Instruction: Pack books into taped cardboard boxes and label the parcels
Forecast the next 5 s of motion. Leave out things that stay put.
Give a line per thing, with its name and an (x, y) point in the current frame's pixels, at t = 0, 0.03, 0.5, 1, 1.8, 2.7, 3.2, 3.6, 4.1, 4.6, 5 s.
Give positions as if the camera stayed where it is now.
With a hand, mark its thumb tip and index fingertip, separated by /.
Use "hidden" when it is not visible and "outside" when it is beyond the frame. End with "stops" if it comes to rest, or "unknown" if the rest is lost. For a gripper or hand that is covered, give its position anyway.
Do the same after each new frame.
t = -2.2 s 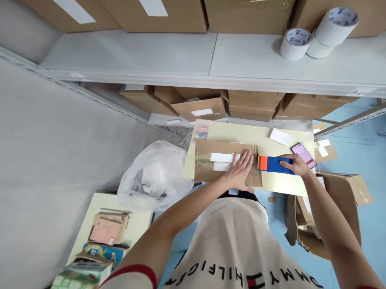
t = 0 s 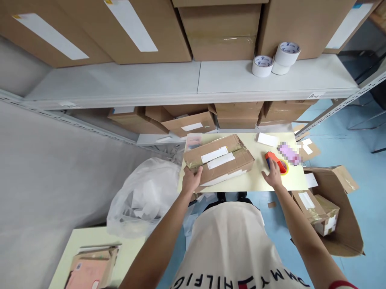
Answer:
cardboard box with white labels: (218, 161) (218, 161) (224, 162) (228, 158) (219, 163) (227, 167) (229, 161) (231, 159) (233, 155) (233, 158) (230, 156)
left hand: (200, 166)/(190, 165) (200, 166)/(191, 164) (188, 170)/(189, 159) (199, 157)/(200, 152) (185, 165)/(190, 159) (207, 189)/(201, 157) (211, 188)/(201, 154) (210, 182)/(201, 155) (214, 182)/(203, 161) (191, 165)/(189, 160) (193, 155)/(189, 151)
right hand: (261, 171)/(266, 157) (258, 171)/(263, 156) (255, 153)/(256, 150) (259, 156)/(255, 151) (250, 162)/(258, 147) (256, 167)/(256, 174) (247, 150)/(246, 135) (251, 140)/(251, 137) (238, 171)/(242, 152) (208, 179)/(200, 174) (206, 180)/(200, 175)

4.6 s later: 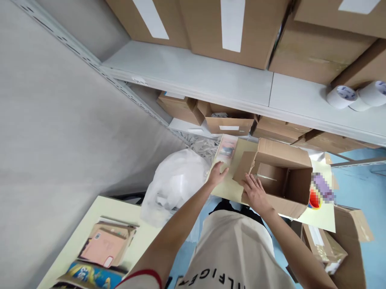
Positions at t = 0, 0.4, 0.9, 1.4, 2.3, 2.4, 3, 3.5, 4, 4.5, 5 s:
cardboard box with white labels: (279, 178) (277, 176) (277, 179) (273, 180) (278, 181) (277, 179) (266, 175) (263, 173) (267, 167) (265, 166) (267, 176)
pink plastic-wrapped book: (226, 151) (228, 148) (224, 143) (268, 166) (256, 172) (256, 172) (256, 172) (256, 172) (256, 172) hidden hidden
left hand: (226, 168)/(224, 162) (226, 156)/(222, 151) (215, 151)/(214, 147) (265, 169)/(267, 164) (246, 169)/(231, 161) (235, 168)/(232, 166) (242, 203)/(240, 171) (228, 199)/(238, 166) (233, 181)/(240, 174) (241, 168)/(234, 154) (244, 172)/(237, 160)
right hand: (247, 190)/(239, 182) (245, 192)/(239, 184) (247, 192)/(241, 180) (297, 194)/(310, 182) (302, 194)/(304, 181) (304, 192)/(303, 180) (294, 185)/(291, 174) (290, 189)/(289, 177) (289, 200)/(286, 189) (298, 161)/(297, 156) unknown

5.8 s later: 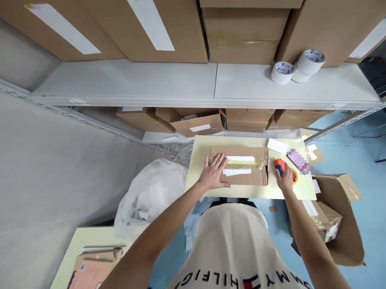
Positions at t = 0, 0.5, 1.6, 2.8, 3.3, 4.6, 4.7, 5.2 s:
cardboard box with white labels: (239, 165) (239, 167) (236, 169) (240, 166) (243, 165) (243, 158) (243, 158) (240, 160)
blue and orange tape dispenser: (285, 170) hidden (249, 160) (257, 160) (286, 162) (285, 165) (285, 165) (308, 174)
left hand: (231, 185)/(228, 158) (232, 188)/(227, 160) (233, 155)/(232, 159) (225, 185)/(224, 151) (226, 183)/(224, 151) (269, 182)/(274, 163) stops

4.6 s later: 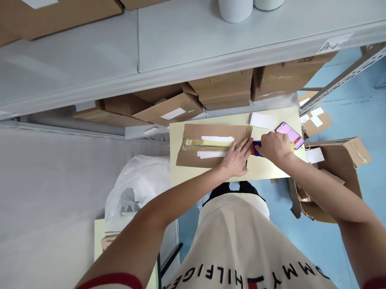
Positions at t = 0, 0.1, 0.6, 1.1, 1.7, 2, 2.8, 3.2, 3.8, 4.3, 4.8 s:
cardboard box with white labels: (213, 146) (214, 146) (211, 148) (206, 148) (205, 143) (205, 144) (202, 152) (205, 152) (200, 149) (207, 154) (207, 154)
blue and orange tape dispenser: (265, 148) (266, 147) (295, 153) (268, 151) (270, 153) (272, 156) (272, 156) (272, 156) (269, 156) (269, 162) (270, 165)
left hand: (248, 169)/(252, 146) (247, 168)/(252, 146) (247, 167)/(251, 148) (248, 164)/(249, 137) (209, 164)/(189, 147) (192, 170)/(182, 160) (176, 162)/(177, 150) (179, 162)/(170, 147) (229, 159)/(234, 147) (266, 149)/(265, 143) (270, 150)/(266, 153)
right hand: (258, 144)/(264, 145) (256, 144)/(261, 144) (267, 153)/(270, 150) (273, 160)/(274, 154) (260, 163)/(265, 148) (238, 158)/(239, 140) (229, 157)/(234, 150) (227, 161)/(236, 147) (261, 162)/(266, 159) (272, 168)/(270, 171) (274, 170)/(270, 174)

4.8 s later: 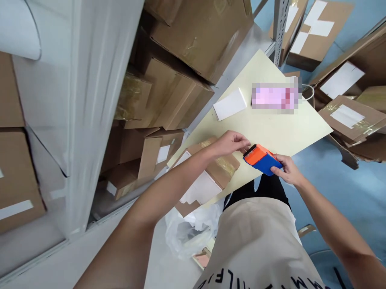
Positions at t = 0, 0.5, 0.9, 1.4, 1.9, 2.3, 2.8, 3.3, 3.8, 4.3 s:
cardboard box with white labels: (202, 177) (202, 177) (202, 177) (203, 175) (203, 178) (197, 176) (194, 175) (194, 178) (192, 176) (195, 166)
blue and orange tape dispenser: (263, 161) (262, 163) (256, 161) (253, 185) (246, 189) (240, 182) (212, 141) (212, 146) (254, 198) (229, 155)
left hand: (252, 144)/(251, 149) (253, 148)/(245, 153) (243, 150)/(237, 153) (219, 156)/(216, 159) (228, 165)/(232, 148) (209, 185)/(217, 163) (185, 152)/(174, 136) (194, 157)/(191, 144) (195, 159)/(191, 142) (181, 158)/(164, 149)
right hand: (269, 167)/(272, 167) (266, 162)/(271, 170) (262, 158)/(259, 169) (254, 178)/(252, 191) (248, 182)/(247, 195) (245, 174)/(240, 183) (205, 129)/(210, 132) (215, 155)/(210, 134) (261, 204)/(250, 183) (234, 165)/(227, 146)

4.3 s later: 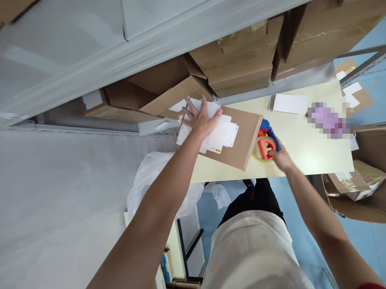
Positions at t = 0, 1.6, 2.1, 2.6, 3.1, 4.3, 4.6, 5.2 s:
cardboard box with white labels: (220, 135) (224, 129) (222, 129) (209, 131) (209, 131) (204, 135) stops
blue and orange tape dispenser: (265, 142) hidden (258, 182) (260, 121) (265, 167) (233, 174) (238, 99) outside
left hand: (226, 117)/(210, 100) (244, 158)/(242, 124) (244, 158)/(241, 122) (235, 161)/(226, 126) (243, 157)/(240, 126) (222, 212)/(220, 184) (210, 143)/(191, 104) outside

